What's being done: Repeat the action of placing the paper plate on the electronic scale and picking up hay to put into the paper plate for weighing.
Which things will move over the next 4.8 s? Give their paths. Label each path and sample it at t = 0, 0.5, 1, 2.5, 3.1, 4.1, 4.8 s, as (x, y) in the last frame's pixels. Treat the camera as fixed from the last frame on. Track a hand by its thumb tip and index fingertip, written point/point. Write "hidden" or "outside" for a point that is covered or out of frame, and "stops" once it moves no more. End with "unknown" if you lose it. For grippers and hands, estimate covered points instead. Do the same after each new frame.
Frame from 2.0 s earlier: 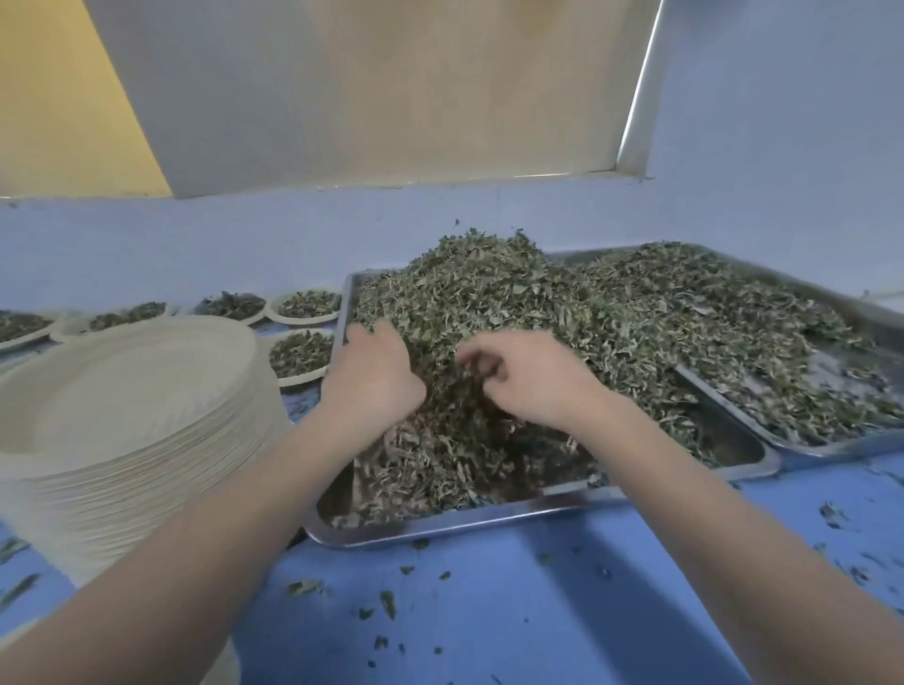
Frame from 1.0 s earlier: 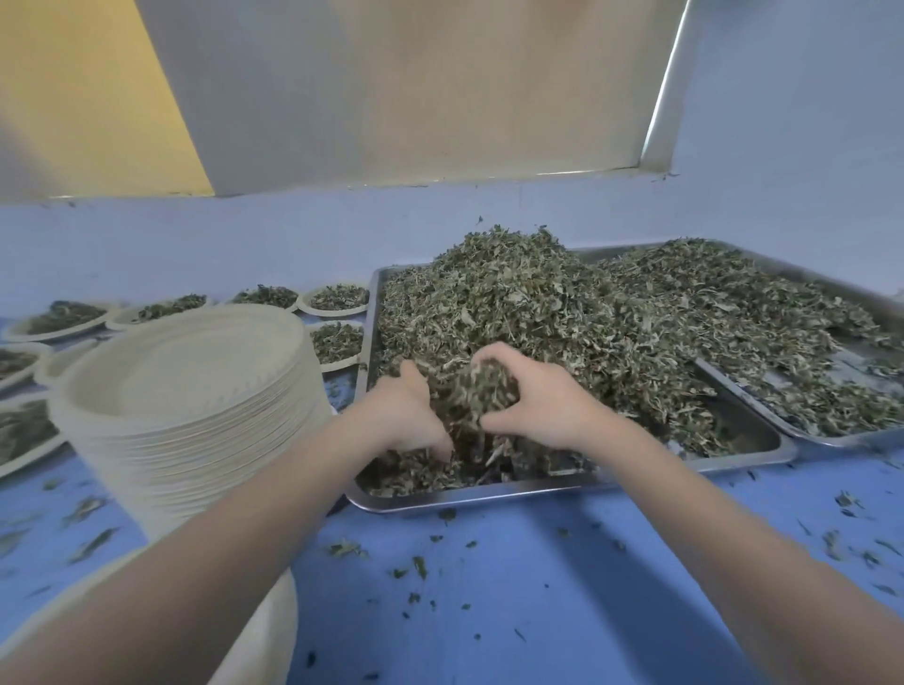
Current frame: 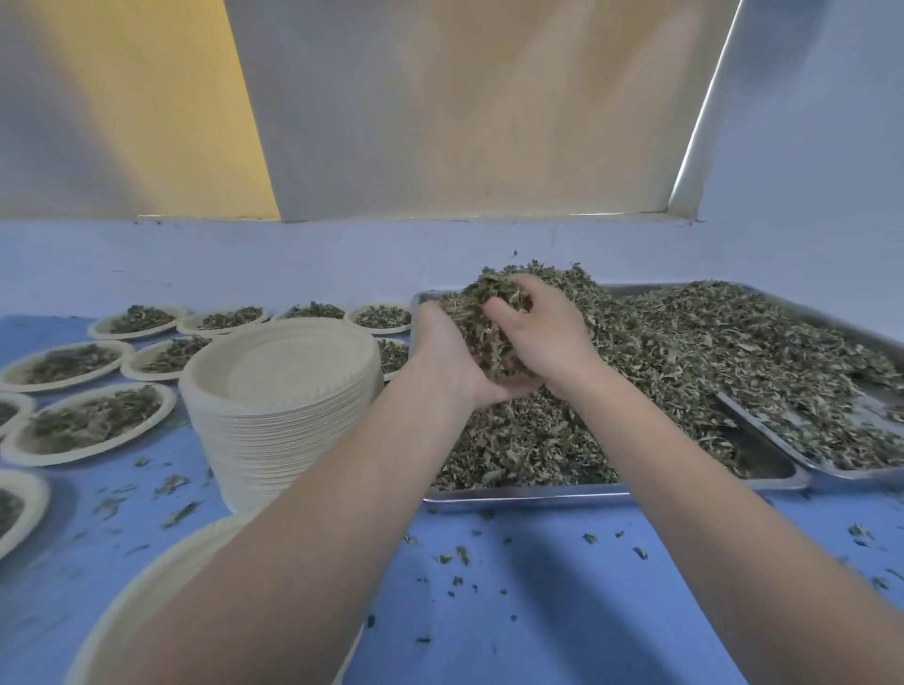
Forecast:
handful of hay: (487, 325) (244, 478) (254, 618) (254, 618) (254, 618) (254, 618) (227, 625)
left hand: (447, 308)/(486, 325) (136, 462)/(220, 461) (90, 551)/(136, 492) (154, 550)/(182, 516) (168, 530)/(202, 486) (426, 416)/(453, 399) (207, 540)/(253, 483)
right hand: (485, 293)/(502, 263) (195, 472)/(194, 444) (127, 612)/(136, 524) (177, 628)/(181, 590) (174, 531)/(175, 503) (439, 409)/(437, 394) outside/(298, 508)

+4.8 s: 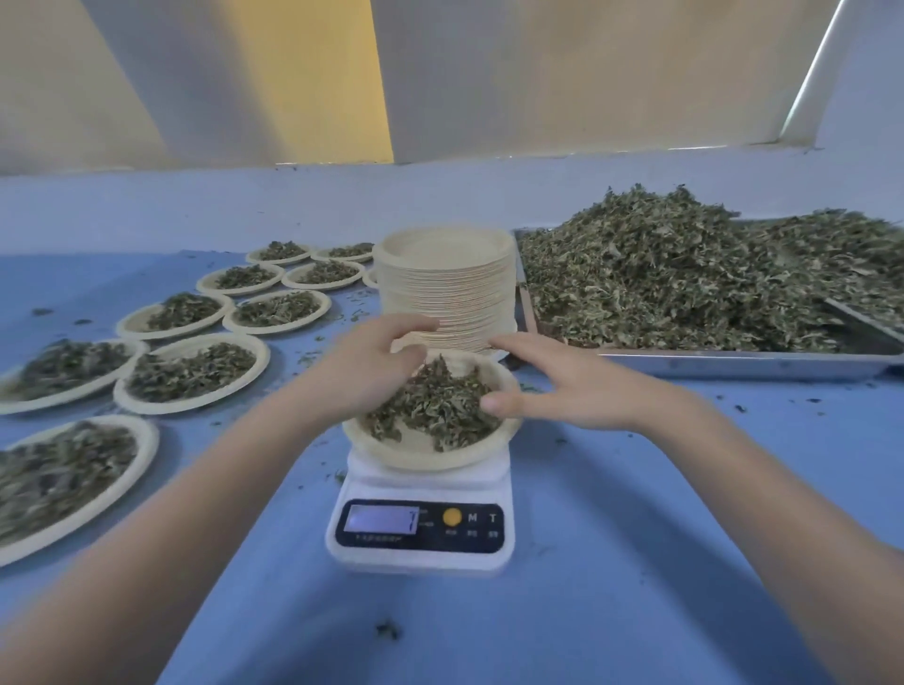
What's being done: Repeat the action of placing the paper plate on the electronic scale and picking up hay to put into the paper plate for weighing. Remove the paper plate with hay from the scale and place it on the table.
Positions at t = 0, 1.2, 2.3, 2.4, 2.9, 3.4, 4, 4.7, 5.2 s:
paper plate: (431, 410) (100, 337) outside outside outside stops
paper plate: (444, 247) (444, 247) (444, 247) (444, 247) (444, 247) (445, 245) (436, 192) (430, 392) (432, 410)
handful of hay: (431, 404) (81, 330) outside outside outside hidden hidden hidden hidden
left hand: (426, 338)/(446, 312) outside/(10, 325) outside outside (133, 257)/(140, 229) (397, 253)/(395, 228) (344, 193)/(362, 187) (351, 382)/(361, 336) (367, 378)/(342, 365)
right hand: (482, 405)/(474, 334) (117, 384)/(164, 292) outside outside (145, 276)/(132, 202) (490, 246)/(491, 231) (516, 194)/(516, 210) (515, 364)/(489, 358) (481, 363)/(508, 343)

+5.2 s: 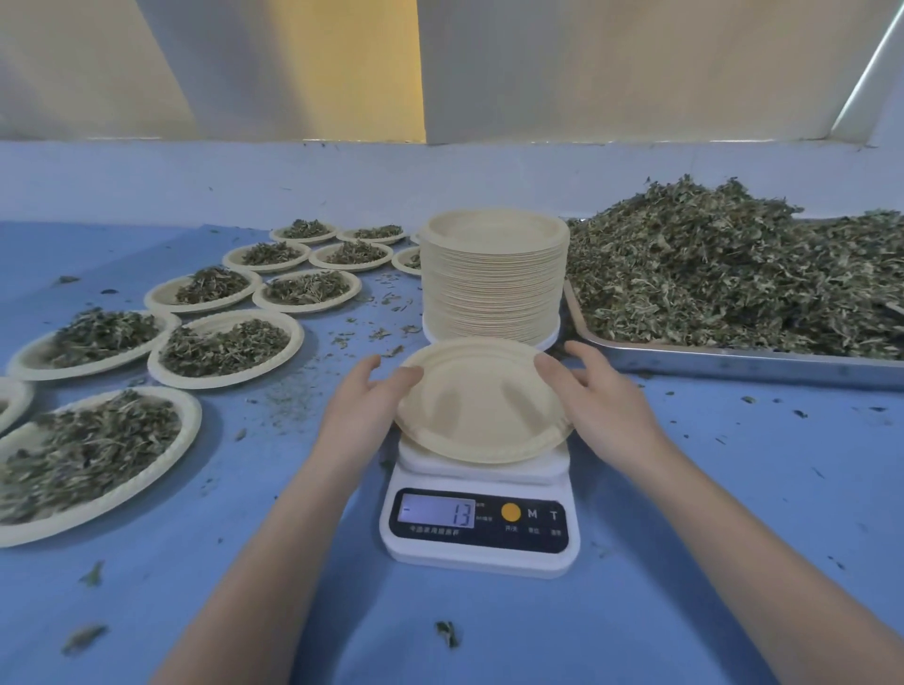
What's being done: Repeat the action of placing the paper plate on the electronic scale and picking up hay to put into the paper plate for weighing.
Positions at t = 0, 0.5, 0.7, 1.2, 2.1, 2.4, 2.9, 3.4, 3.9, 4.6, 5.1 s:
handful of hay: hidden hidden hidden hidden (635, 323) (633, 322) (656, 264) (599, 238) (484, 397) stops
left hand: (417, 362)/(386, 347) (425, 369)/(381, 352) (425, 371)/(381, 353) (540, 340)/(503, 260) (633, 346)/(633, 293) (627, 345)/(627, 287) (644, 278)/(654, 235) (580, 258)/(600, 238) (441, 356)/(461, 280) (431, 322)/(462, 290) (407, 306)/(437, 274)
right hand: (537, 352)/(559, 333) (546, 353)/(566, 331) (540, 360)/(567, 330) (549, 351)/(589, 288) (652, 333)/(647, 301) (643, 337)/(626, 291) (656, 265)/(653, 239) (597, 235)/(588, 202) (486, 329)/(472, 310) (449, 364)/(441, 329) (421, 314)/(422, 285)

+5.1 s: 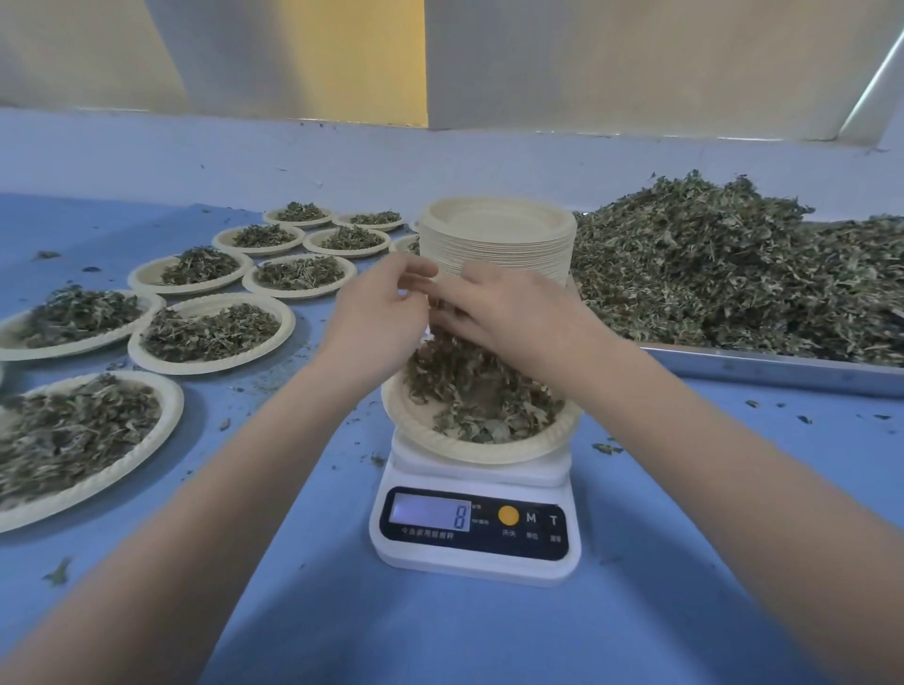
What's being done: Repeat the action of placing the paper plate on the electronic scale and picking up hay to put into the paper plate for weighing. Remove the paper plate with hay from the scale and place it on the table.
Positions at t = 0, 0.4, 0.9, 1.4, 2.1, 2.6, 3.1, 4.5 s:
paper plate: (482, 398) (482, 398) (482, 398) (482, 398) (482, 398) (482, 398) (485, 393) (109, 194)
handful of hay: (480, 388) (480, 388) (480, 388) (480, 388) (480, 388) (480, 388) (487, 387) (107, 188)
left hand: (405, 295)/(439, 262) (410, 255)/(463, 249) (425, 257)/(469, 259) (430, 248)/(476, 257) (602, 260)/(626, 265) (595, 281)/(622, 274) (434, 339)/(416, 304) (73, 217)/(62, 212)
right hand: (420, 303)/(422, 272) (428, 259)/(419, 226) (440, 263)/(441, 257) (452, 250)/(453, 239) (602, 265)/(600, 251) (569, 295)/(556, 278) (540, 476)/(532, 327) (184, 217)/(209, 202)

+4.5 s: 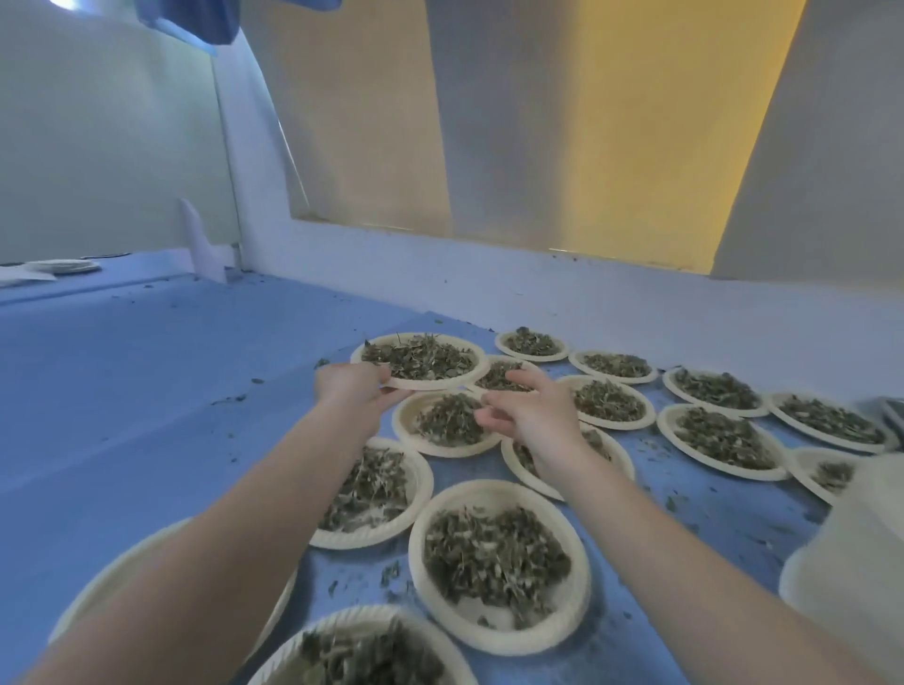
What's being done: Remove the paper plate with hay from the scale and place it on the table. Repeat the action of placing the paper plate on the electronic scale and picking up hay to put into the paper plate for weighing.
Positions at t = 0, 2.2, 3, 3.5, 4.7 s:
paper plate: (420, 362) (463, 326) stops
handful of hay: (420, 356) (469, 325) stops
left hand: (384, 381)/(373, 369) (678, 356)/(706, 351) (903, 475)/(835, 388) outside outside
right hand: (486, 400)/(503, 376) (709, 332)/(713, 332) outside outside outside

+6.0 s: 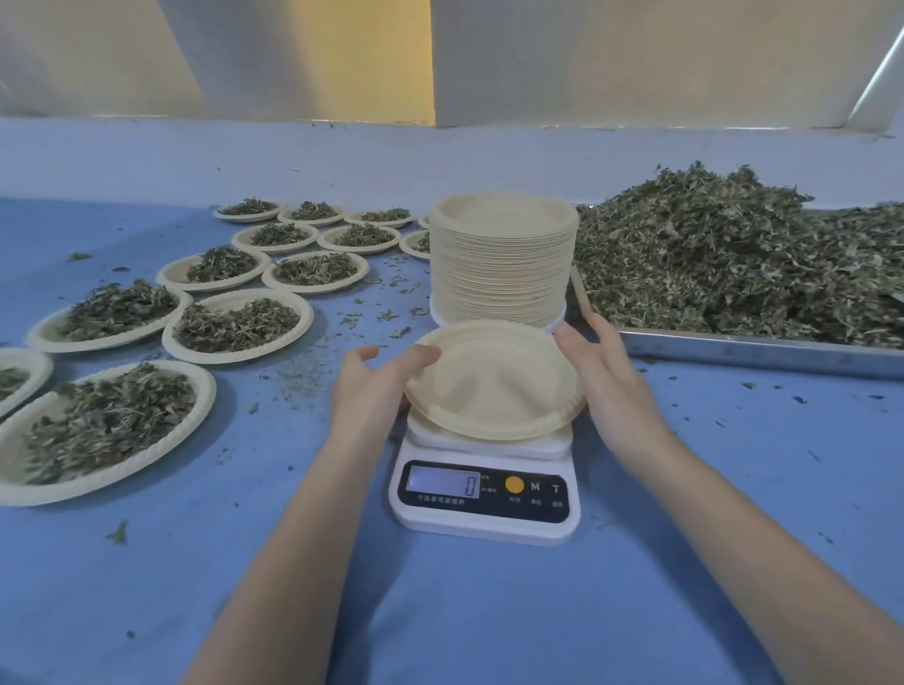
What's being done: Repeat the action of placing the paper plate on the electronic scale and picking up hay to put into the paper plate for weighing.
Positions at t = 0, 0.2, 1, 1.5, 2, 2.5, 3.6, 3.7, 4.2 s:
handful of hay: hidden hidden hidden (647, 302) (667, 257) (666, 240) (511, 379) stops
left hand: (432, 347)/(383, 341) (443, 346)/(379, 312) (660, 309)/(638, 272) (625, 327)/(631, 268) (647, 298)/(647, 233) (653, 285)/(656, 258) (480, 342)/(476, 270) (463, 326)/(476, 272) (502, 317)/(516, 281)
right hand: (562, 320)/(584, 297) (563, 330)/(578, 298) (691, 299)/(714, 252) (649, 326)/(645, 290) (651, 277)/(648, 240) (657, 252)/(646, 228) (501, 301)/(488, 288) (493, 305)/(478, 295) (500, 315)/(486, 303)

